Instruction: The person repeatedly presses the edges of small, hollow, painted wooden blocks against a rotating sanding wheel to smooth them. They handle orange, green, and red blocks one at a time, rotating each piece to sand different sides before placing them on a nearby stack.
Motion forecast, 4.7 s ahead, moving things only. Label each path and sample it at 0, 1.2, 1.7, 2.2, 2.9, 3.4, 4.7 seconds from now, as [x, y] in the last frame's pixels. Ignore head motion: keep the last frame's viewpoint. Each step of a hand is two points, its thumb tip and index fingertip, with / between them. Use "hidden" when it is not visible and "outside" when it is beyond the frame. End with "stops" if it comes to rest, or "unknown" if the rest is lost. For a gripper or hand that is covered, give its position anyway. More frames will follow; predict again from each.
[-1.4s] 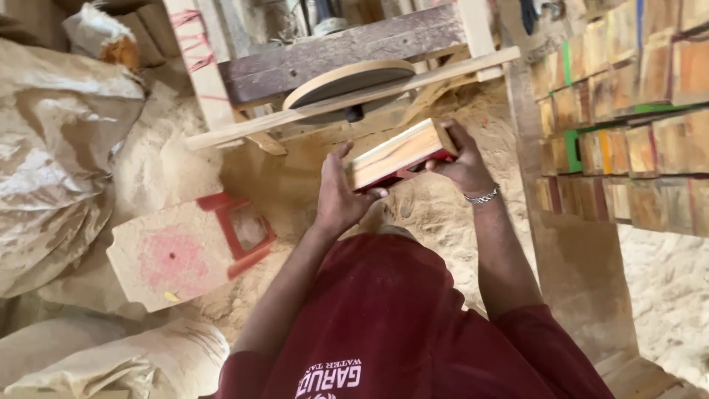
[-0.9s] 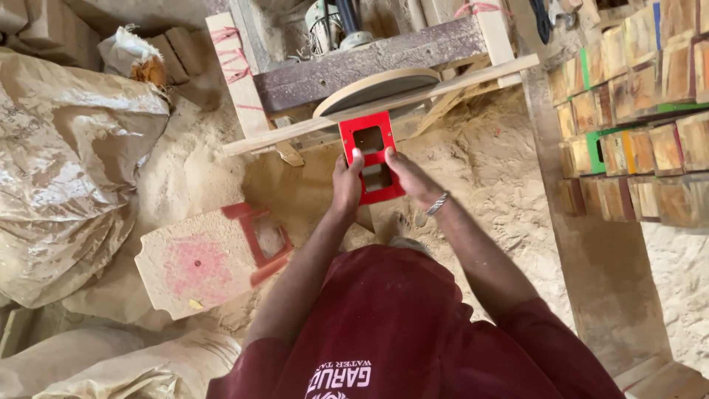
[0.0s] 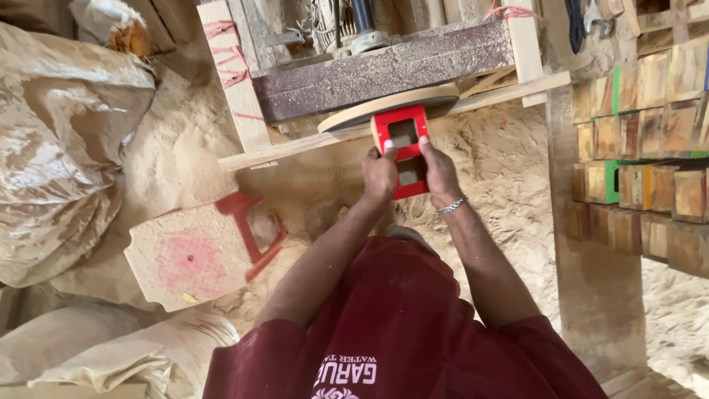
red hollow wooden block: [402, 152] [345, 169] [331, 147] [377, 145] [428, 125] [414, 207] [404, 157]
left hand: [391, 146]/[391, 147] [324, 181]/[328, 177] [305, 159]/[314, 154] [356, 157]/[358, 155] [412, 137]/[401, 144] [394, 219]/[377, 187] [391, 157]/[394, 163]
right hand: [426, 141]/[412, 153] [393, 161]/[377, 171] [370, 133]/[360, 154] [419, 136]/[410, 135] [474, 113]/[451, 129] [424, 206]/[436, 181] [423, 145]/[414, 156]

